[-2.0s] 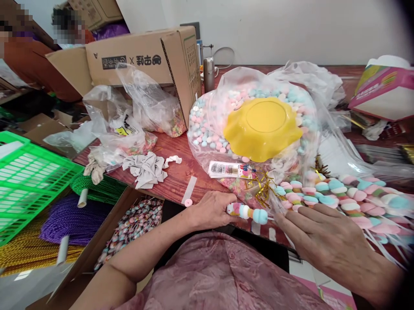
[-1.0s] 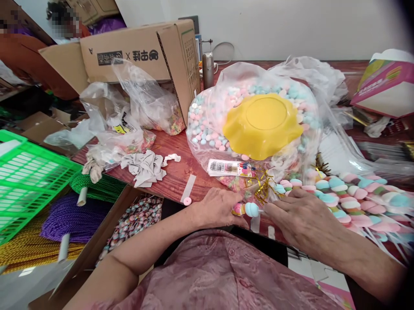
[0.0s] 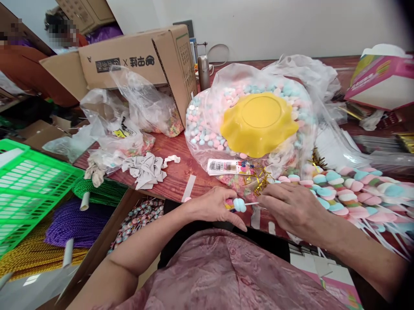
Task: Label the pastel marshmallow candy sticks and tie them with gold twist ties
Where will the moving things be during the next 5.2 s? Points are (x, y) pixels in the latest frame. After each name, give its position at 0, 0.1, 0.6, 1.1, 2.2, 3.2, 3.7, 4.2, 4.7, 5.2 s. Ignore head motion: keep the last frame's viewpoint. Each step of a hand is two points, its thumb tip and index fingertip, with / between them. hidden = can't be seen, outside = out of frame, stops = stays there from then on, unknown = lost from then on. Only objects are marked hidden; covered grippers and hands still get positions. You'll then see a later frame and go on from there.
blue-ended marshmallow candy stick: (237, 205) (237, 207) (234, 203) (232, 203) (238, 203) (228, 209) (227, 204) (231, 203) (238, 211) (228, 216)
clear printed candy wrapper: (230, 208) (230, 208) (228, 206) (224, 203) (230, 201) (224, 211) (225, 207) (229, 207) (238, 216) (225, 221)
right hand: (271, 199)/(260, 203) (271, 200)/(262, 206) (256, 198)/(259, 206) (257, 199)/(251, 204) (264, 205)/(268, 218) (249, 197)/(244, 202) (246, 189)/(243, 166) (239, 195)/(236, 199) (243, 192)/(241, 191) (244, 193)/(246, 180)

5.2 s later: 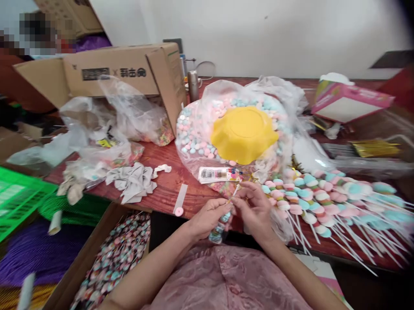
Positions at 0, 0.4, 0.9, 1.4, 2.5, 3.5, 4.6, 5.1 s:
blue-ended marshmallow candy stick: (223, 222) (211, 243) (228, 205) (205, 205) (221, 206) (221, 203) (207, 248) (207, 238)
clear printed candy wrapper: (221, 227) (207, 246) (228, 205) (203, 209) (218, 211) (221, 203) (203, 247) (204, 236)
gold twist tie: hidden hidden hidden (243, 178) (236, 201) (218, 197) (225, 239) hidden
left hand: (235, 204)/(233, 214) (236, 232)/(225, 243) (225, 206)/(220, 219) (215, 191)/(215, 199) (229, 193)/(230, 200) (223, 197)/(228, 204) (225, 252)/(226, 255) (220, 242)/(223, 248)
right hand: (237, 198)/(238, 186) (240, 225)/(236, 229) (247, 197)/(243, 200) (247, 177)/(243, 182) (243, 205)/(235, 202) (229, 206)/(229, 191) (241, 252)/(222, 256) (237, 239)/(231, 244)

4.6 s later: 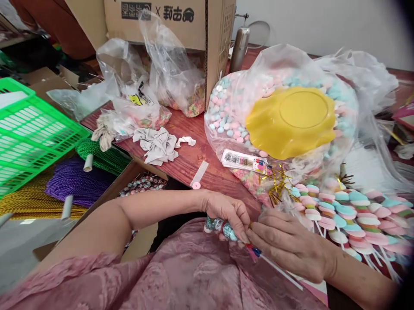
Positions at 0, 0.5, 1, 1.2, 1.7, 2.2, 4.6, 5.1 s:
blue-ended marshmallow candy stick: (226, 231) (228, 222) (261, 188) (269, 181) (233, 194) (184, 199) hidden hidden
clear printed candy wrapper: (223, 228) (224, 218) (261, 188) (272, 178) (233, 194) (184, 199) hidden hidden
left hand: (255, 243)/(246, 244) (249, 232)/(242, 235) (263, 204)/(261, 207) (260, 181)/(267, 179) (240, 206)/(242, 191) (182, 202)/(190, 197) (170, 138)/(162, 136) (247, 173)/(245, 175)
right hand: (264, 247)/(241, 243) (264, 234)/(252, 235) (269, 188)/(272, 202) (262, 205)/(259, 216) (245, 195)/(235, 198) (190, 196)/(195, 202) unknown

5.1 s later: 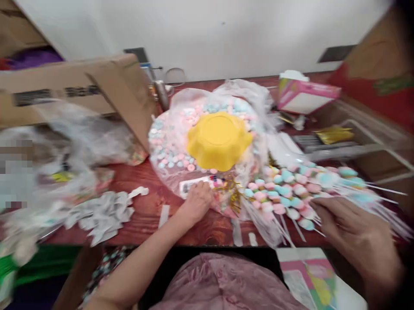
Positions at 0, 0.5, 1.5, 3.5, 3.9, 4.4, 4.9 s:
pink and white marshmallow candy stick: hidden hidden hidden (224, 217) (246, 223) (237, 225) (223, 226)
clear printed candy wrapper: hidden hidden (215, 183) (203, 219) (211, 223) (216, 227) (210, 226)
left hand: (212, 195)/(211, 197) (209, 187)/(210, 191) (207, 187)/(208, 191) (197, 220)/(195, 227) (208, 226)/(198, 233) (203, 228)/(200, 236) (215, 231)/(213, 230)
right hand: (321, 208)/(317, 206) (289, 224)/(272, 220) unknown

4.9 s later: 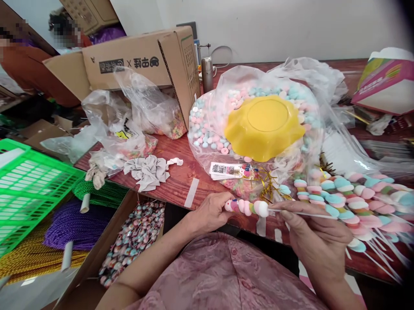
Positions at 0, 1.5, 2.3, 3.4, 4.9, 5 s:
pink and white marshmallow candy stick: (250, 208) (230, 212) (224, 221) (226, 220) (228, 204) (226, 206)
clear printed candy wrapper: (233, 206) (229, 214) (221, 224) (226, 220) (227, 206) (225, 207)
left hand: (238, 211)/(236, 210) (234, 196)/(230, 201) (237, 208)/(234, 216) (232, 226)/(229, 234) (230, 198)/(235, 205) (229, 201)/(233, 206)
right hand: (281, 210)/(281, 208) (250, 200)/(248, 187) (238, 198)/(233, 203) (238, 220)/(243, 230) (236, 202)/(226, 197) (233, 201)/(225, 198)

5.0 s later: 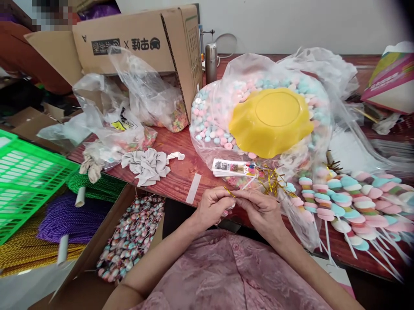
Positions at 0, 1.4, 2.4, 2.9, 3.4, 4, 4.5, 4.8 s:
pink and white marshmallow candy stick: (231, 203) (216, 236) (230, 189) (182, 211) hidden hidden hidden hidden
clear printed candy wrapper: (230, 205) (212, 234) (233, 186) (182, 208) hidden hidden hidden hidden
gold twist tie: (230, 192) (238, 252) hidden hidden hidden hidden hidden hidden
left hand: (235, 199)/(238, 204) (236, 260)/(232, 249) (221, 206)/(227, 174) (180, 223)/(179, 193) unknown
right hand: (239, 199)/(230, 195) (247, 247)/(236, 246) (228, 209)/(226, 218) (184, 247)/(189, 254) (249, 210)/(236, 196) (270, 175)/(260, 171) (342, 174)/(329, 166) (360, 224)/(355, 218)

